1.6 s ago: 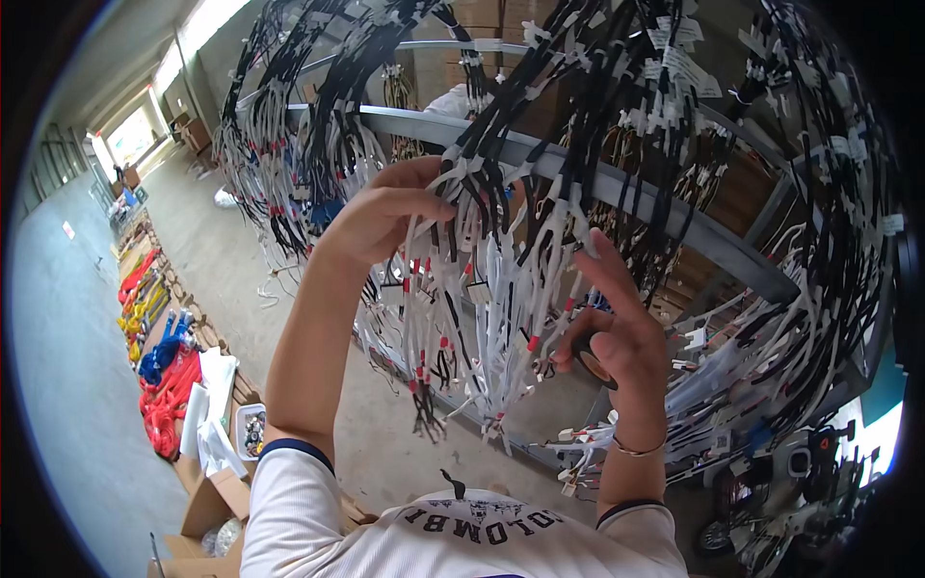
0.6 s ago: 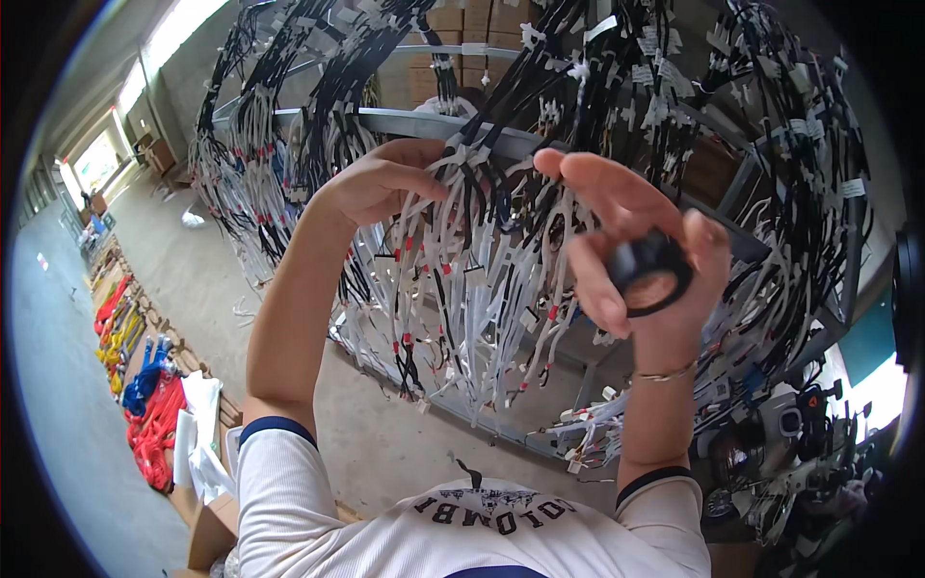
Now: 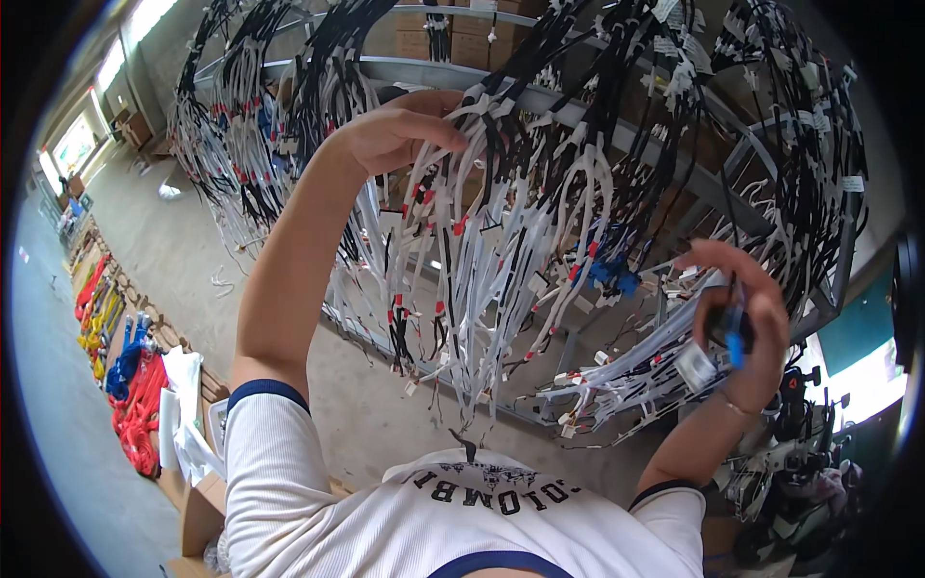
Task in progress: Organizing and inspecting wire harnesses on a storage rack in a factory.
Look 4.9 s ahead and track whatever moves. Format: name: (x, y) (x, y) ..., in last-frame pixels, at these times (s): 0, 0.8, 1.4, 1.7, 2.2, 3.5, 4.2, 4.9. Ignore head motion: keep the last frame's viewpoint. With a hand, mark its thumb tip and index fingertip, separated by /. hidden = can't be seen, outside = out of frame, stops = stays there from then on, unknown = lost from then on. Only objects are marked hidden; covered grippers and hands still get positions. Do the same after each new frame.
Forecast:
black tape roll: (724, 327) (645, 370) (529, 410) (343, 462) outside hidden hidden hidden
bundle of white wire harnesses with red bands: (470, 202) (475, 199) hidden hidden hidden (510, 224) (527, 251) (558, 276)
left hand: (462, 145)/(496, 124) (500, 119)/(486, 129) (468, 264)/(440, 200) (334, 470)/(315, 452) outside (473, 276)/(467, 241) (450, 306)/(460, 300) (491, 420)/(486, 378)
right hand: (772, 300)/(704, 254) (611, 374)/(622, 321) (597, 395)/(536, 291) (322, 406)/(298, 408) (271, 539)/(274, 546) (540, 342)/(592, 302) (473, 340)/(484, 320) (462, 366)/(478, 341)

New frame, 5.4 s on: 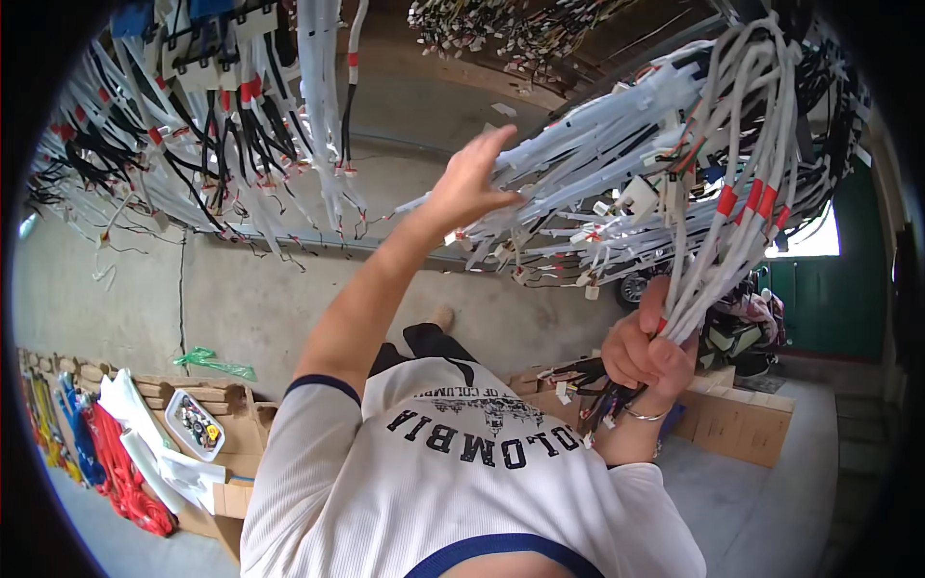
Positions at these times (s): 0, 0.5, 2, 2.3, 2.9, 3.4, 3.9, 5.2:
bundle of white wire harnesses with red bands: (730, 217) (734, 219) (520, 72) (464, 5) (528, 43) (509, 74) (526, 96) (526, 89)
left hand: (517, 185)/(515, 130) (492, 157)/(513, 165) (505, 185)/(474, 141) (427, 158)/(407, 149) (525, 237)/(499, 217) (537, 211)/(526, 196) (542, 213)/(536, 205) (535, 221)/(525, 201)
right hand: (662, 344)/(654, 318) (680, 340)/(653, 297) (432, 308)/(459, 237) (610, 214)/(630, 203) (573, 250)/(540, 275) (537, 225)/(531, 210) (677, 188)/(682, 172) (844, 228)/(830, 125)

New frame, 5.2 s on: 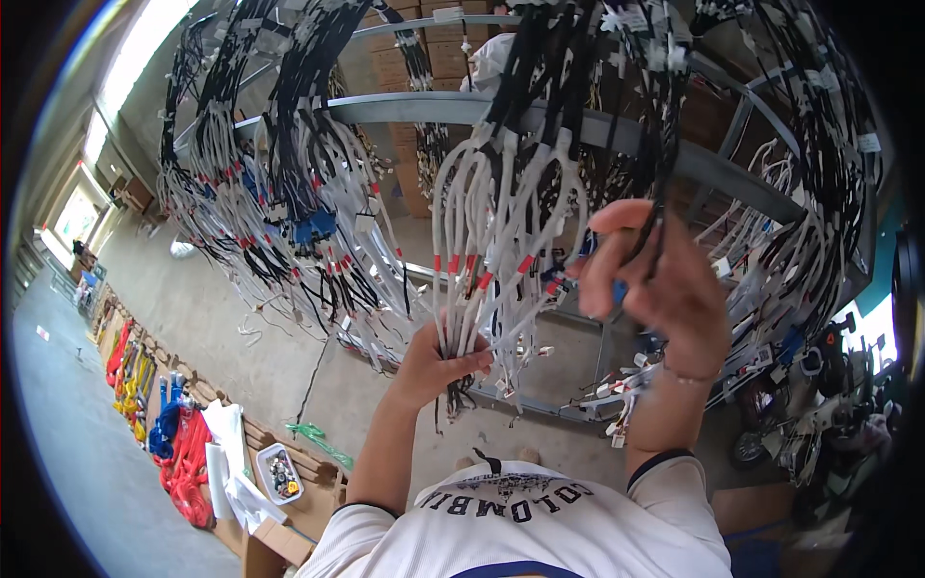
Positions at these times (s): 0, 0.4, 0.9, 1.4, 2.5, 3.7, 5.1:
bundle of white wire harnesses with red bands: (477, 267) (512, 274) (516, 274) (483, 278) (516, 280) (452, 323) (433, 344)
black cable with blue connector: (650, 238) (662, 287) (733, 259) hidden hidden hidden hidden
left hand: (487, 360)/(482, 345) (512, 366)/(501, 349) (505, 362)/(505, 357) (481, 374)/(480, 371) (455, 408)/(462, 400) (390, 422)/(385, 391) (368, 419)/(371, 397)
right hand: (701, 276)/(635, 167) (700, 261)/(689, 226) (727, 278)/(714, 232) (609, 213)/(596, 224) (446, 382)/(441, 358) (404, 391)/(409, 389) (383, 397)/(388, 397)

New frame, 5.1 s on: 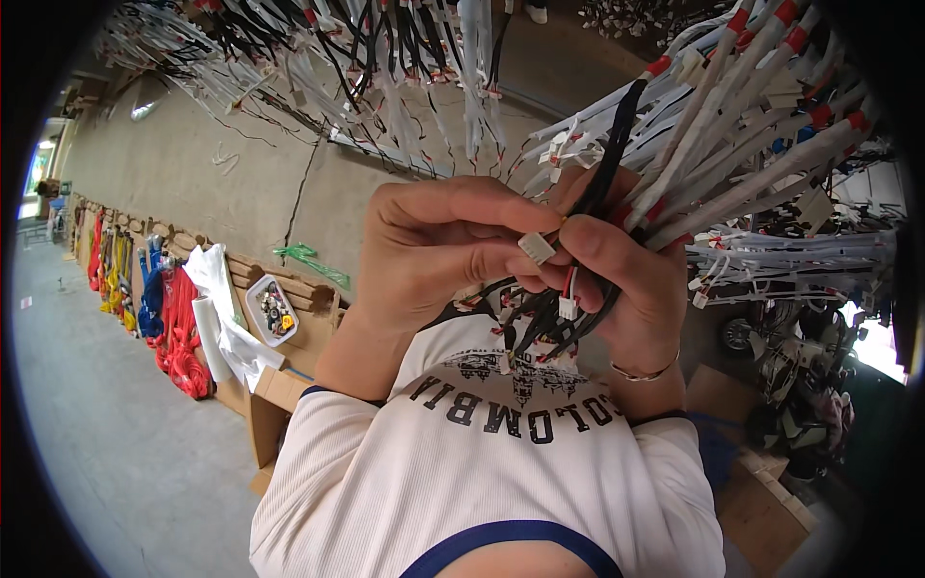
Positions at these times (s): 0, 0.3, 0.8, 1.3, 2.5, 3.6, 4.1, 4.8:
bundle of white wire harnesses with red bands: (723, 144) (721, 147) (723, 154) (716, 148) (691, 131) (690, 141) (689, 143) (705, 134)
left hand: (515, 261)/(533, 216) (513, 248)/(535, 201) (519, 260)/(547, 216) (521, 252)/(553, 221) (533, 230)/(518, 189) (561, 300)/(541, 249) (564, 298)/(552, 261) (564, 265)/(549, 222)
right hand: (577, 220)/(564, 218) (589, 207)/(566, 213) (611, 234)/(576, 227) (606, 235)/(582, 230) (561, 181)/(575, 183) (593, 213)/(572, 189) (595, 236)/(583, 193) (584, 235)/(585, 194)

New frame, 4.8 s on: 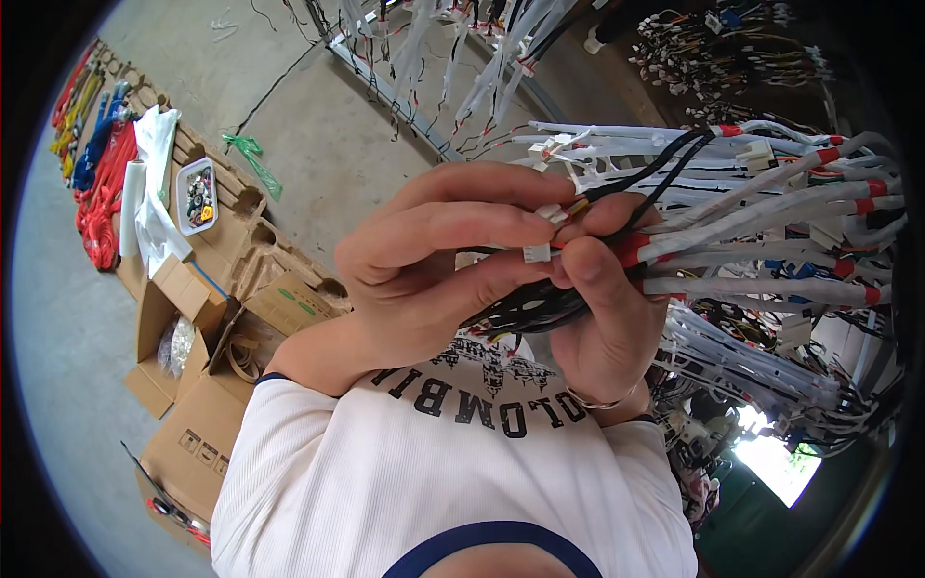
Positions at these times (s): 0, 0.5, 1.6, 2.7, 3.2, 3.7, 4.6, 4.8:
bundle of white wire harnesses with red bands: (759, 231) (753, 237) (793, 246) (779, 248) (774, 231) (762, 232) (759, 262) (751, 256)
left hand: (535, 280)/(549, 228) (531, 282)/(541, 242) (526, 279)/(540, 233) (495, 202)/(497, 154) (498, 135)/(501, 118) (533, 174)/(530, 151) (554, 347)/(556, 297) (548, 321)/(546, 290)
right hand: (579, 260)/(599, 216) (563, 258)/(584, 224) (569, 271)/(578, 242) (614, 271)/(580, 217) (625, 224)/(590, 230) (640, 199)/(614, 152) (611, 283)/(552, 248) (599, 292)/(552, 249)

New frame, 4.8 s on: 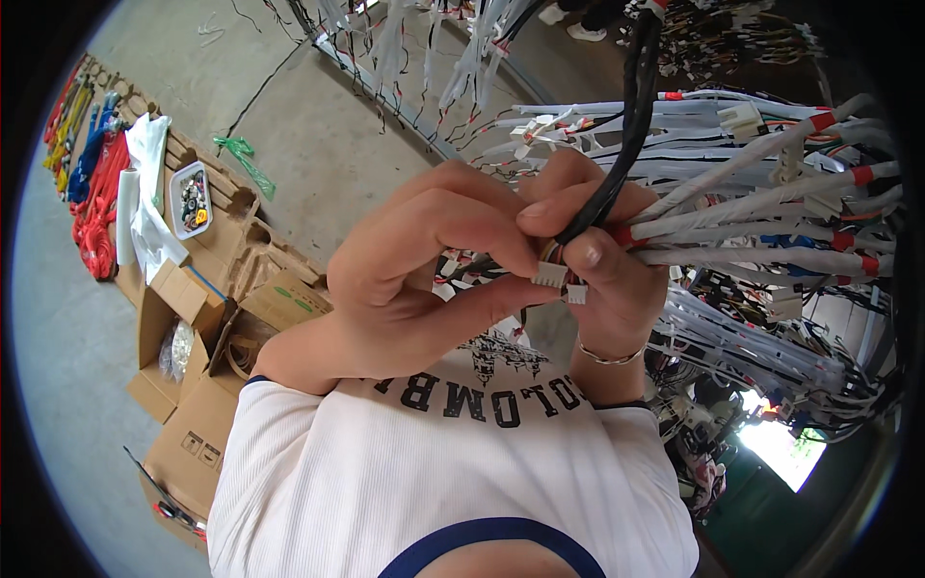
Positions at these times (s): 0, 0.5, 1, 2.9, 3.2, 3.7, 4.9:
bundle of white wire harnesses with red bands: (752, 210) (754, 201) (749, 197) (754, 173) (758, 170) (757, 206) (709, 143)
left hand: (533, 296)/(525, 259) (523, 284)/(524, 245) (535, 289)/(512, 227) (425, 134)/(418, 91) (573, 222)/(592, 176) (504, 126)/(506, 104) (337, 162)/(392, 149)
right hand: (583, 258)/(527, 213) (562, 269)/(524, 211) (573, 234)/(528, 181) (593, 162)/(554, 141) (600, 184)/(563, 126) (546, 198)/(527, 183) (502, 164)/(475, 140)

